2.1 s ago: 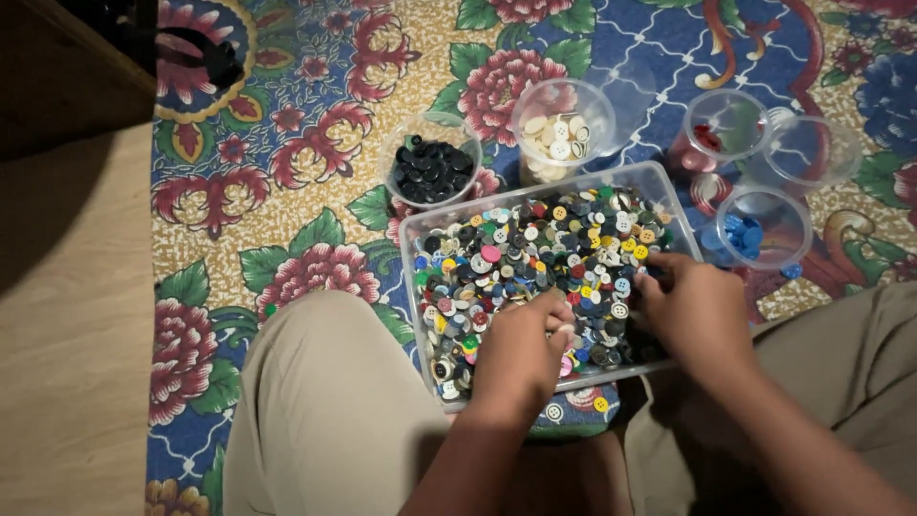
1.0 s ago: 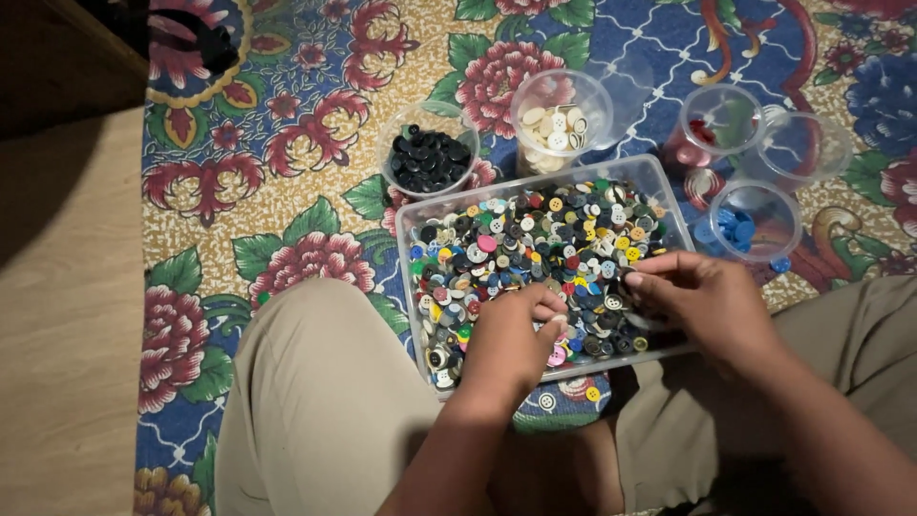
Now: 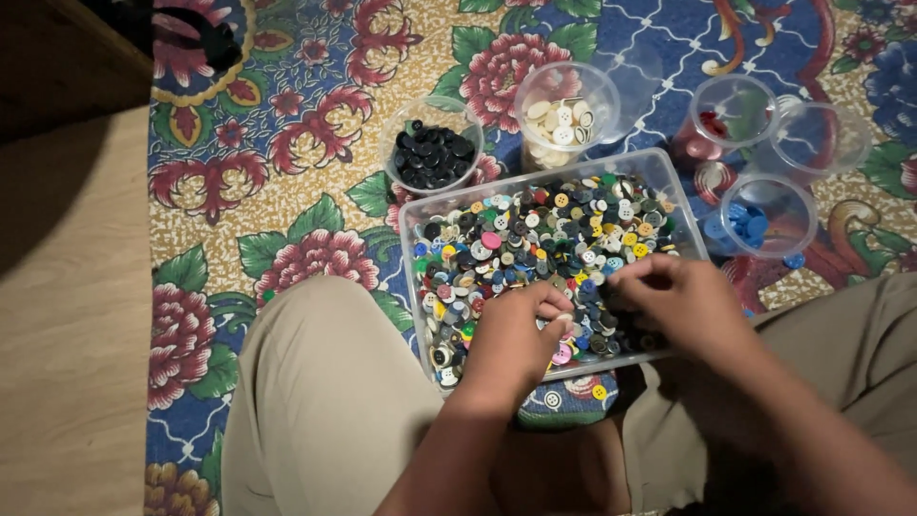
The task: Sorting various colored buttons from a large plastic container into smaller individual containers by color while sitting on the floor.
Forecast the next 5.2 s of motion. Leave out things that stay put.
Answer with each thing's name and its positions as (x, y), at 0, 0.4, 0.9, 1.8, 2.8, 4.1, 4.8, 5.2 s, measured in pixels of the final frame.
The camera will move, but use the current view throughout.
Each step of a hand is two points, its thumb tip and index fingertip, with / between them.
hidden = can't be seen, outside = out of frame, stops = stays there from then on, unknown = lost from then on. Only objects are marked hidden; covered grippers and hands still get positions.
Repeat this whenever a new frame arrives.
white button: (565, 318) (568, 314) (568, 320) (576, 114) hidden hidden hidden hidden
left hand: (561, 329)/(567, 315) (564, 323)/(570, 309) (566, 326)/(571, 312) (576, 127)/(565, 112) (559, 331)/(562, 320) (549, 286)/(550, 256) (544, 297)/(543, 260) (544, 300)/(537, 262)
right hand: (622, 286)/(615, 279) (705, 237)/(680, 232) (869, 197)/(772, 224) (617, 307)/(603, 269) (622, 264)/(600, 204) (640, 237)/(631, 218) (609, 206)/(615, 196) (611, 217)/(620, 219)

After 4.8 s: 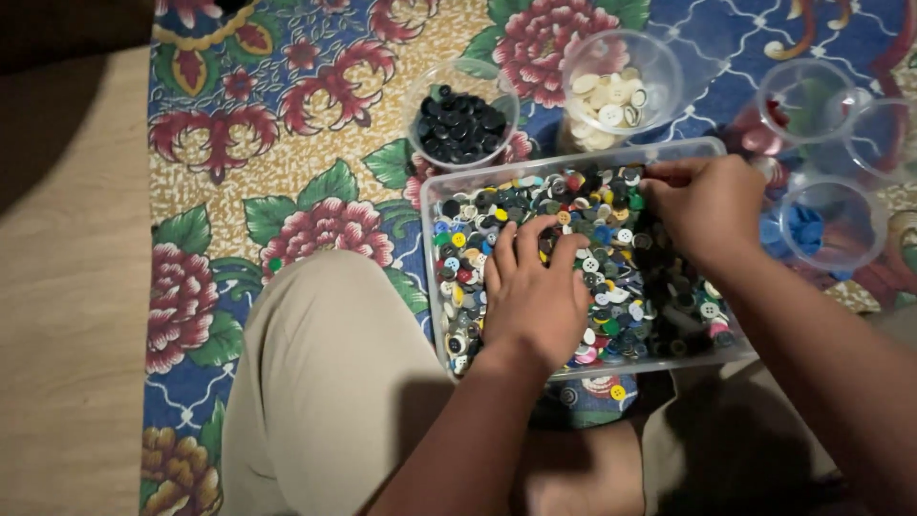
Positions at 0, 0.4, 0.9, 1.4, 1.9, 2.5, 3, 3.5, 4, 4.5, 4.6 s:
red button: hidden hidden hidden (644, 179) (669, 185) (779, 92) hidden hidden hidden hidden hidden
left hand: (577, 282)/(578, 242) (577, 286)/(572, 245) (605, 325)/(596, 283) (599, 316)/(593, 278) (598, 316)/(595, 278) (586, 309)/(586, 280) (580, 311)/(585, 277) (543, 233)/(544, 205) (560, 341)/(562, 304) (542, 293)/(553, 259) (549, 287)/(551, 254)
right hand: (652, 188)/(659, 176) (649, 199)/(658, 202) (655, 191)/(654, 180) (649, 187)/(655, 191) (683, 194)/(669, 188) (788, 105)/(779, 96) (765, 152)/(788, 107) (556, 299)/(551, 254) (612, 296)/(607, 270) (643, 278)/(634, 261) (627, 289)/(623, 269)

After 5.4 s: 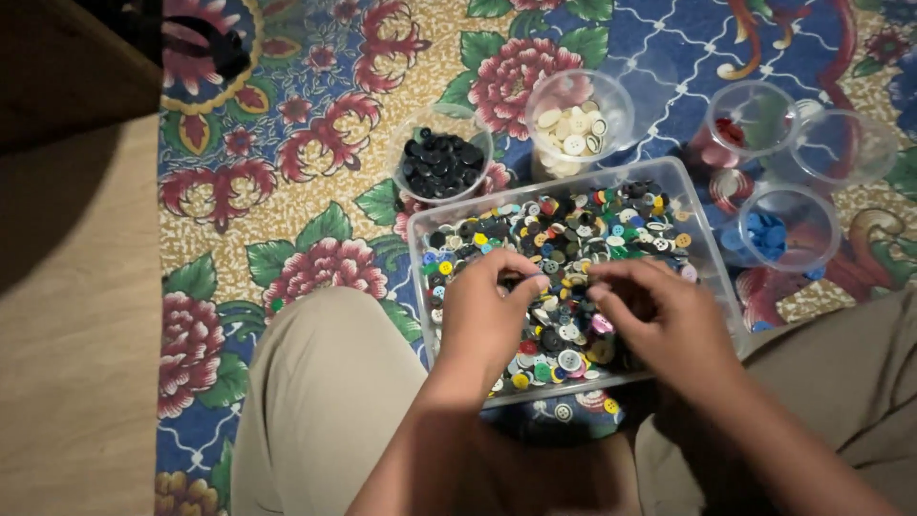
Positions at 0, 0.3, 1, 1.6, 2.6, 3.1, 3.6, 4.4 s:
blue button: hidden hidden hidden hidden hidden (619, 330) (627, 295) (621, 298)
left hand: (542, 279)/(534, 275) (548, 294)/(554, 290) (515, 318)/(536, 319) (535, 318)/(552, 275) (559, 343)/(573, 343) (570, 352)/(568, 352) (571, 346)/(581, 337) (505, 372)/(508, 348)
right hand: (600, 301)/(589, 272) (582, 305)/(578, 277) (611, 295)/(590, 286) (611, 281)/(589, 277) (638, 324)/(602, 302) (618, 348)/(605, 328) (626, 314)/(620, 305) (611, 312)/(612, 300)

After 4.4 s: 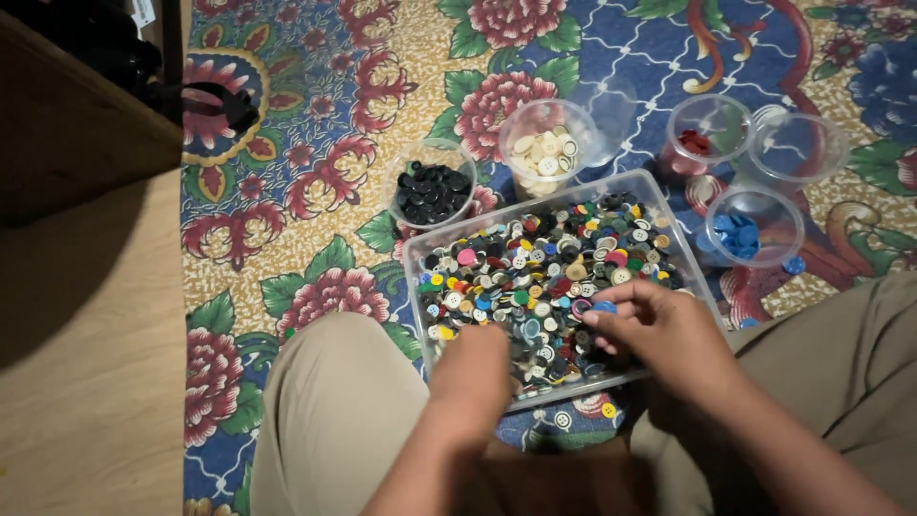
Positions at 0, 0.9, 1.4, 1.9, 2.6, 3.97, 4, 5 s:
left hand: (498, 384)/(501, 361) (556, 334)/(533, 275) (528, 353)/(534, 327) (503, 308)/(510, 300) (520, 328)/(532, 302) (511, 343)/(529, 307) (513, 344)/(529, 306) (497, 343)/(525, 303)
right hand: (595, 321)/(597, 309) (767, 226)/(817, 206) (557, 341)/(548, 289) (571, 334)/(544, 282) (542, 337)/(541, 272) (550, 278)/(575, 267) (542, 280)/(581, 262) (636, 341)/(642, 326)

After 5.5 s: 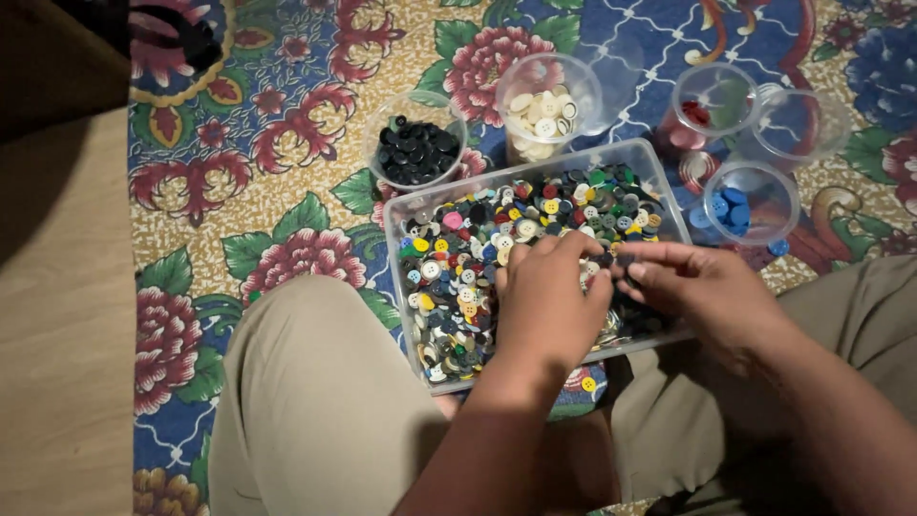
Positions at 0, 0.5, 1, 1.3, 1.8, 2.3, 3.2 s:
dark red button: hidden hidden (611, 269) (580, 265) hidden hidden hidden
left hand: (601, 280)/(596, 252) (608, 275)/(613, 272) (606, 286)/(596, 283) (577, 276)/(569, 270) (502, 255)/(512, 241) (498, 248)/(500, 246) (499, 245)/(491, 251)
right hand: (643, 274)/(621, 254) (668, 301)/(637, 275) (662, 306)/(646, 291) (611, 315)/(602, 297) (584, 265)/(552, 233) (634, 230)/(610, 174) (548, 350)/(539, 302)

